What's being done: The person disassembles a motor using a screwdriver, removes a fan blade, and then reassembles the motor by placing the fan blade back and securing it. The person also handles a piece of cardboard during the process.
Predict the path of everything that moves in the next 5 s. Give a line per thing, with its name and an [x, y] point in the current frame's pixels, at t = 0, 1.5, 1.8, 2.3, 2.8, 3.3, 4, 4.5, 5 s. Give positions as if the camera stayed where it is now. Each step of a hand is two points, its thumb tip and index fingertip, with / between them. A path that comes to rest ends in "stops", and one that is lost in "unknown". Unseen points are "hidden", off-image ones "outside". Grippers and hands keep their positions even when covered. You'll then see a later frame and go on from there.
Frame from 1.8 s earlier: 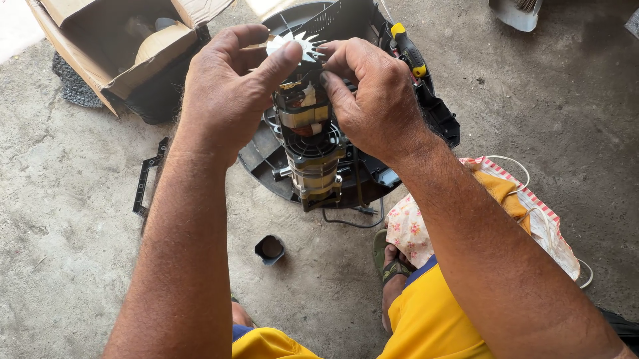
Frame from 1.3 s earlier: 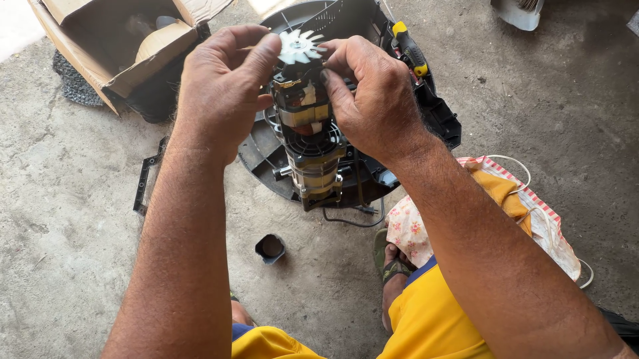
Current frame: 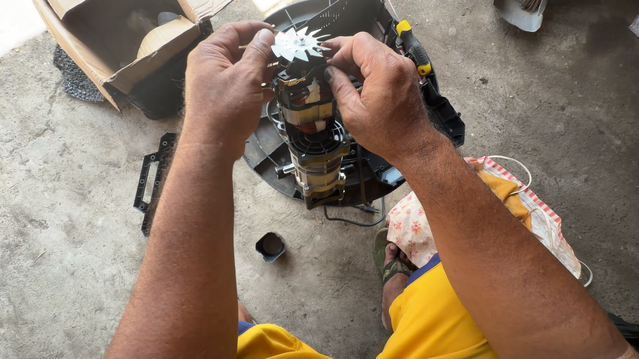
left hand: [270, 32]/[271, 25] [275, 32]/[273, 27] [291, 38]/[278, 25] [287, 39]/[275, 21] [274, 37]/[288, 23] [287, 45]/[285, 38] [303, 47]/[300, 31] [306, 29]/[290, 13] [336, 52]/[291, 26]

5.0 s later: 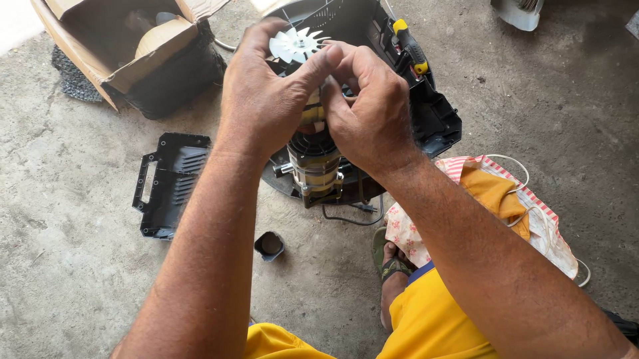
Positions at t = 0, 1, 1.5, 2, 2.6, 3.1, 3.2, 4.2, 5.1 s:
left hand: [333, 54]/[288, 28] [286, 25]/[277, 31] [307, 37]/[275, 40] [322, 43]/[277, 19] [292, 35]/[265, 38] [292, 35]/[271, 30] [285, 30]/[267, 35] [309, 47]/[274, 30] [246, 37]/[267, 27]
right hand: [328, 76]/[332, 61] [324, 79]/[330, 71] [325, 75]/[329, 68] [322, 72]/[329, 70] [324, 74]/[332, 73] [322, 75]/[328, 72] [324, 74]/[326, 72] [320, 77]/[324, 69] [353, 63]/[347, 62]

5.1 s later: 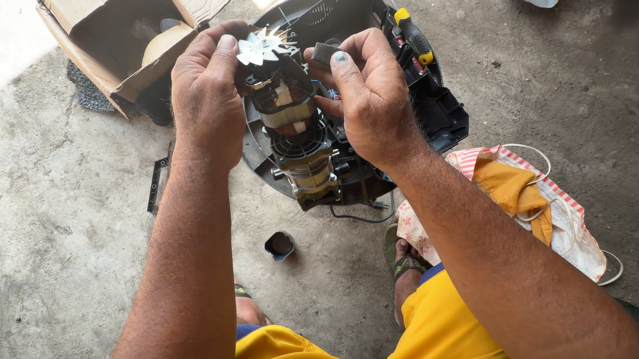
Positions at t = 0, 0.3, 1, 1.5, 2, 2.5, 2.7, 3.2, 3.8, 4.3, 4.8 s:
electric motor with white fan blade: [291, 120] [291, 117] [314, 137] [307, 136] [302, 136] [293, 137] [294, 139] [291, 131] [291, 125] stops
small dark piece of sandpaper: [324, 55] [324, 54] [339, 89] [331, 82] [316, 86] [308, 97] [311, 90] [313, 69] [327, 50] [328, 44] [321, 49]
left hand: [225, 39]/[247, 25] [223, 32]/[248, 22] [266, 60]/[268, 35] [255, 69]/[249, 23] [242, 60]/[232, 26] [223, 49]/[223, 25] [224, 47]/[224, 24] [220, 37]/[219, 10] [229, 34]/outside [237, 33]/outside [237, 32]/outside
right hand: [340, 58]/[334, 56] [338, 58]/[334, 54] [355, 87]/[345, 91] [348, 79]/[339, 75] [334, 86]/[330, 78] [327, 96]/[323, 90] [328, 89]/[322, 83] [327, 67]/[322, 61] [347, 51]/[342, 38] [340, 44]/[332, 31] [334, 48]/[329, 38]

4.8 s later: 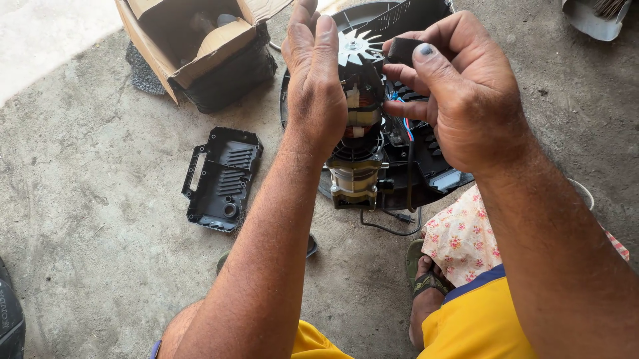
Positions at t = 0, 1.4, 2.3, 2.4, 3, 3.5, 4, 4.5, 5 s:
electric motor with white fan blade: [358, 123] [362, 120] [365, 124] [365, 123] [372, 124] [354, 128] [332, 144] [324, 145] [333, 143]
small dark piece of sandpaper: [403, 51] [404, 31] [411, 40] [407, 42] [440, 28] [472, 32] [477, 194] [453, 286] [453, 286]
left hand: [321, 28]/outside [320, 29]/outside [319, 33]/outside [320, 31]/[307, 1] [357, 67]/[319, 40] [394, 132]/[329, 84] [355, 146]/[337, 116] [354, 143]/[330, 113] [368, 160]/[329, 116]
right hand: [418, 51]/[413, 41] [416, 42]/[410, 40] [411, 47]/[402, 47] [405, 49]/[397, 49] [421, 43]/[415, 44] [410, 54]/[399, 56] [435, 179]/[434, 174] [442, 210]/[434, 189] [420, 154]/[437, 165]

